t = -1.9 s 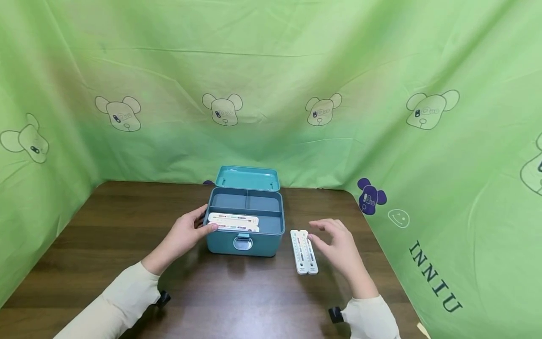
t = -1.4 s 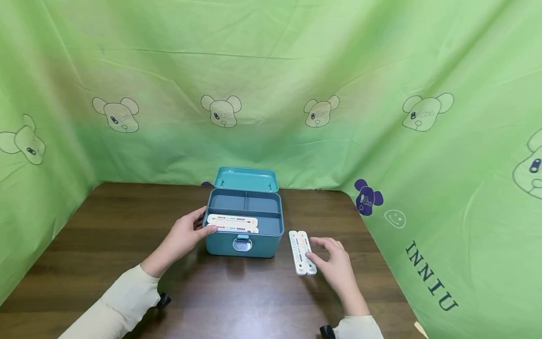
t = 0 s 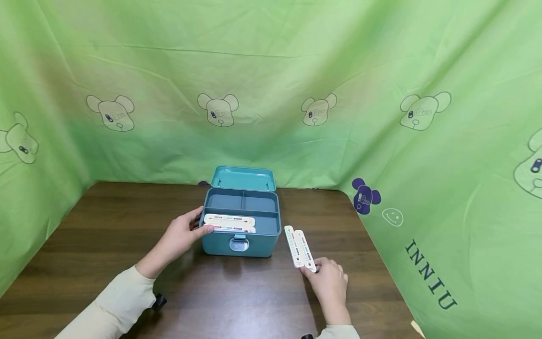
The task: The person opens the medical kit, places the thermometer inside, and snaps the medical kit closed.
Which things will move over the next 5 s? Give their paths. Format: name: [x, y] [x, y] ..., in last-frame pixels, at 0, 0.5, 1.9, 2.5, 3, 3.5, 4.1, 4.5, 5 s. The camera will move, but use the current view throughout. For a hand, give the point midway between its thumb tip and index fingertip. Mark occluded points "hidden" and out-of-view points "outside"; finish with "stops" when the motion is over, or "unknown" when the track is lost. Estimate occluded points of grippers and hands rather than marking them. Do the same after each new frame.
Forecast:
thermometer in white case: [305, 250] [306, 250] [307, 213] [290, 216] [277, 220] [271, 222] [264, 222] [258, 222] [249, 223]
right hand: [323, 266] [325, 265] [336, 222] [321, 218] [309, 218] [300, 218] [296, 217] [290, 219] [282, 220]

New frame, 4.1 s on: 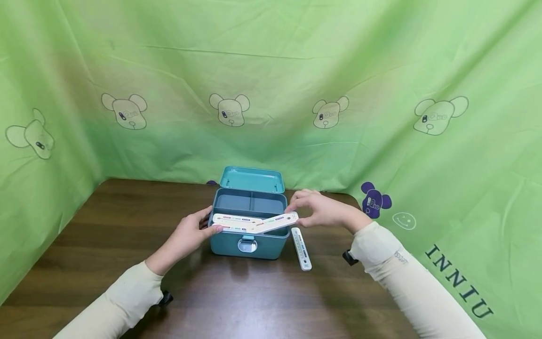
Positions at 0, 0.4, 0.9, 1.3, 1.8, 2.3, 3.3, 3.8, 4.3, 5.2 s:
thermometer in white case: [274, 223] [267, 224] [258, 224] [250, 224] [242, 225] [237, 227] stops
right hand: [305, 219] [300, 221] [291, 222] [283, 222] [276, 225] [271, 228] [272, 231] [282, 224] [309, 224] [320, 252]

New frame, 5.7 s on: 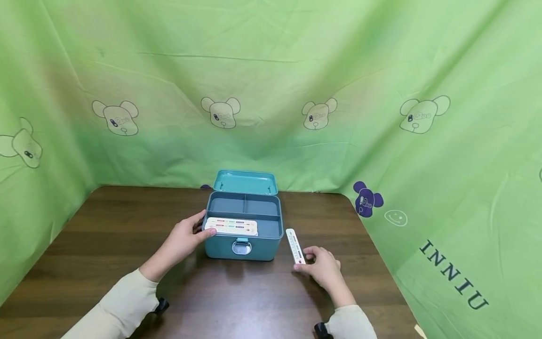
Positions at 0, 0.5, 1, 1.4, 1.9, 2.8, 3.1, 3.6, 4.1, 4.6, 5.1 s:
thermometer in white case: [296, 249] [296, 248] [298, 246] [303, 241] [314, 228] [313, 200] [306, 194] [292, 202] [282, 210] [273, 213] [270, 213]
right hand: [313, 260] [314, 265] [318, 259] [327, 252] [339, 238] [341, 207] [336, 198] [323, 201] [311, 205] [302, 207] [300, 206]

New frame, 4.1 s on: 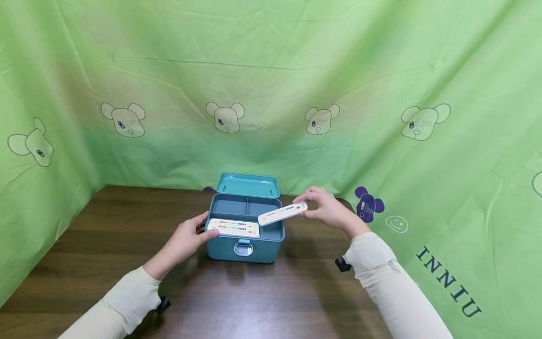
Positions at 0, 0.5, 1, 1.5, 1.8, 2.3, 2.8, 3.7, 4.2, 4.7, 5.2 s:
thermometer in white case: [283, 213] [275, 216] [271, 215] [261, 217] [257, 217] [253, 218] [245, 219] [235, 221] stops
right hand: [312, 209] [303, 211] [301, 209] [292, 215] [289, 216] [286, 216] [277, 219] [267, 222] [268, 224] [268, 222] [275, 215]

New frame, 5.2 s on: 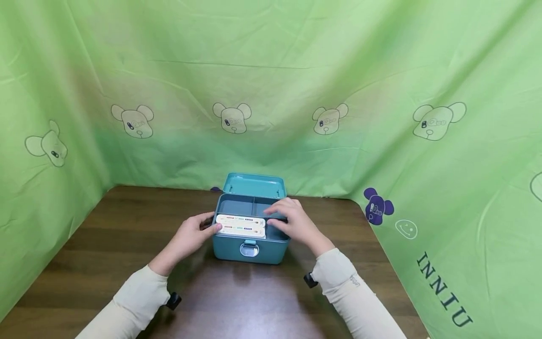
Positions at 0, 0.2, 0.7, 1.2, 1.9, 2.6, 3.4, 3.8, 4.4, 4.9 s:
left hand: [234, 217] [232, 208] [235, 195] [238, 192] [237, 193] [237, 190] stops
right hand: [281, 216] [286, 210] [300, 197] [301, 200] [301, 200] [302, 198] [302, 194] stops

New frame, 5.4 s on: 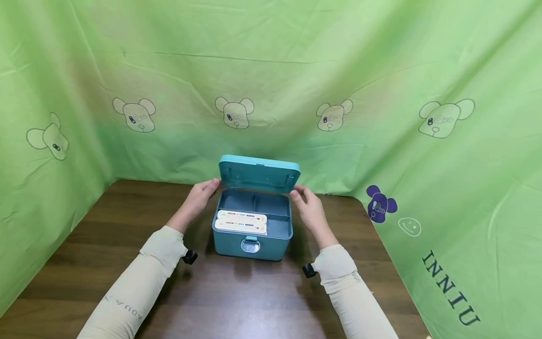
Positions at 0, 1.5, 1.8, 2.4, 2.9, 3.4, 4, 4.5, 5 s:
left hand: [235, 180] [236, 183] [236, 184] [234, 193] [235, 202] [235, 210] [234, 215] [234, 212] [235, 208]
right hand: [307, 188] [306, 190] [306, 192] [305, 198] [303, 207] [301, 216] [299, 222] [300, 219] [300, 215]

